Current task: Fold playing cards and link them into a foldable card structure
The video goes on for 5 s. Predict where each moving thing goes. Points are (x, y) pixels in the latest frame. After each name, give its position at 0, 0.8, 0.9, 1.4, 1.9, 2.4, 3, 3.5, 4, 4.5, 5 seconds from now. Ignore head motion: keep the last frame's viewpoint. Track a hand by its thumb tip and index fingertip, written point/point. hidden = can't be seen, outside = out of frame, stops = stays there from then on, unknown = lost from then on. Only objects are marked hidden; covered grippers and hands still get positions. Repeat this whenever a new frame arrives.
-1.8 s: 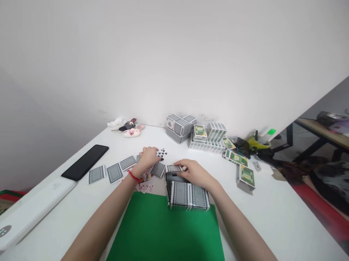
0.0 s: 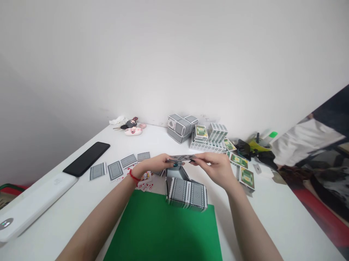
black clubs playing card: (182, 158) (179, 163) (178, 164) (176, 163) (176, 166) (178, 170) (175, 172) (174, 170) (174, 166) (175, 164) (176, 167)
left hand: (176, 166)/(184, 165) (177, 167)/(188, 166) (176, 166)/(187, 165) (178, 167)/(186, 165) (181, 168)/(187, 167) (180, 170)/(182, 172) (180, 170)/(178, 173) (179, 171)/(179, 171) (172, 171)/(183, 167) (176, 160)/(175, 163) (172, 168)/(187, 162)
right hand: (197, 160)/(191, 159) (196, 167)/(187, 166) (193, 169)/(184, 165) (188, 165)/(183, 166) (186, 167)/(184, 172) (181, 164)/(179, 165) (177, 165)/(175, 166) (176, 167)/(174, 164) (179, 163)/(175, 163) (181, 159)/(177, 161) (191, 158)/(192, 158)

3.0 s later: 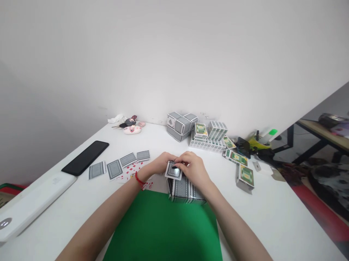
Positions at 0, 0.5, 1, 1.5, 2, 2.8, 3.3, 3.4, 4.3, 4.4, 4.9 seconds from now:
box structure of folded playing cards: (187, 185) (186, 184) (186, 185) (186, 185) (187, 183) (191, 176) stops
black clubs playing card: (174, 170) (174, 169) (173, 164) (174, 162) (175, 165) (179, 174) (177, 171) (177, 172) (179, 172) stops
left hand: (179, 169)/(177, 171) (179, 169)/(178, 169) (172, 170)/(182, 166) (175, 158)/(174, 161) (171, 166)/(186, 161) (178, 186)/(190, 167) (183, 184)/(181, 165) (183, 183)/(181, 165) (185, 182)/(184, 162) (185, 182)/(186, 166) (187, 180)/(184, 168)
right hand: (176, 164)/(175, 164) (176, 166)/(174, 162) (179, 161)/(174, 162) (180, 157)/(176, 159) (190, 156)/(192, 156) (207, 169)/(199, 161) (188, 192)/(187, 172) (189, 191)/(188, 173) (193, 184)/(191, 167) (193, 183)/(191, 170) (196, 184)/(192, 174)

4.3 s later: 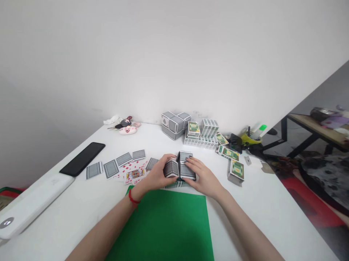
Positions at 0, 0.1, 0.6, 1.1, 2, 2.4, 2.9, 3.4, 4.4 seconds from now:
left hand: (177, 178)/(176, 159) (177, 178)/(178, 162) (179, 176)/(177, 165) (181, 177)/(180, 167) (180, 177)/(180, 167) (182, 175)/(180, 165) (181, 178)/(180, 167) stops
right hand: (185, 180)/(184, 164) (185, 179)/(184, 167) (188, 179)/(185, 170) (189, 180)/(187, 172) stops

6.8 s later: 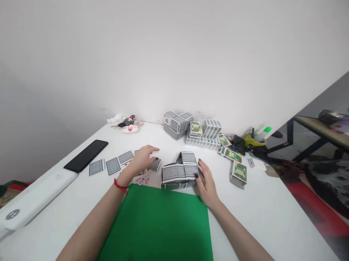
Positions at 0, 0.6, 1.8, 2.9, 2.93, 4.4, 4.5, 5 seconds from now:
red face playing card: (140, 173) (135, 173) (143, 171) (177, 135) (177, 136) (187, 137) (187, 137) (187, 142)
left hand: (158, 158)/(160, 152) (138, 175)/(141, 157) (148, 159)/(144, 167) (170, 138)/(182, 139) (172, 140)/(182, 140) (186, 155)/(190, 153) (186, 155)/(189, 154) (187, 155)/(188, 158)
right hand: (197, 177)/(199, 163) (198, 176)/(196, 165) (198, 176)/(196, 165) (188, 144)/(188, 147) (188, 144)/(188, 147) (187, 150)/(187, 144) (188, 148)/(187, 145) (188, 148)/(188, 148)

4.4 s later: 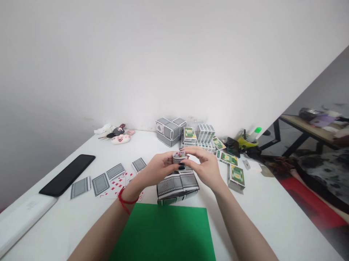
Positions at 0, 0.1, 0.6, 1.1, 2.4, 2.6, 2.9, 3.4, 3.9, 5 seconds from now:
red face playing card: (179, 155) (179, 155) (179, 160) (180, 164) (177, 155) (175, 157) (177, 156) (176, 156) (174, 159) (171, 169)
left hand: (181, 166)/(185, 162) (182, 166)/(185, 164) (183, 165)/(184, 168) (181, 162)/(175, 172) (180, 166)/(180, 143) (177, 167)/(178, 146) (177, 166)/(178, 148) (175, 163)/(180, 153) (168, 169)/(175, 157) (162, 177)/(172, 167)
right hand: (183, 160)/(182, 153) (183, 159)/(182, 155) (183, 158)/(183, 158) (183, 158)/(184, 160) (184, 156)/(183, 152) (183, 155)/(184, 149) (178, 158)/(179, 153) (181, 155)/(178, 153) (181, 161)/(177, 160) (178, 167)/(170, 169)

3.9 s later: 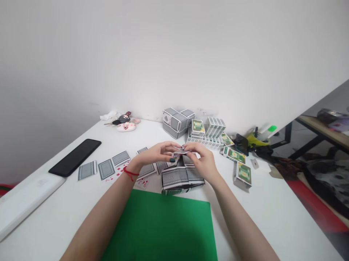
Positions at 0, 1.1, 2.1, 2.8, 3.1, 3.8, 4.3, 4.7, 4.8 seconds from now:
box structure of folded playing cards: (182, 177) (182, 177) (179, 179) (179, 178) (178, 178) (179, 179) (187, 170) (182, 169) (181, 170)
red face playing card: (182, 152) (177, 161) (175, 164) (174, 166) (173, 167) (172, 167) (181, 169) (183, 174) (182, 174)
left hand: (175, 161)/(182, 149) (167, 168)/(178, 159) (166, 171)/(177, 161) (164, 173)/(178, 161) (164, 172)/(178, 161) (165, 176)/(179, 160) (174, 178)/(181, 164) (184, 185)/(182, 167) (186, 184)/(184, 165)
right hand: (189, 154)/(184, 152) (184, 160)/(177, 161) (183, 161)/(175, 163) (183, 163)/(174, 165) (183, 163)/(174, 167) (185, 163)/(179, 158) (194, 193)/(199, 175) (196, 177)/(197, 176) (194, 176)/(194, 182)

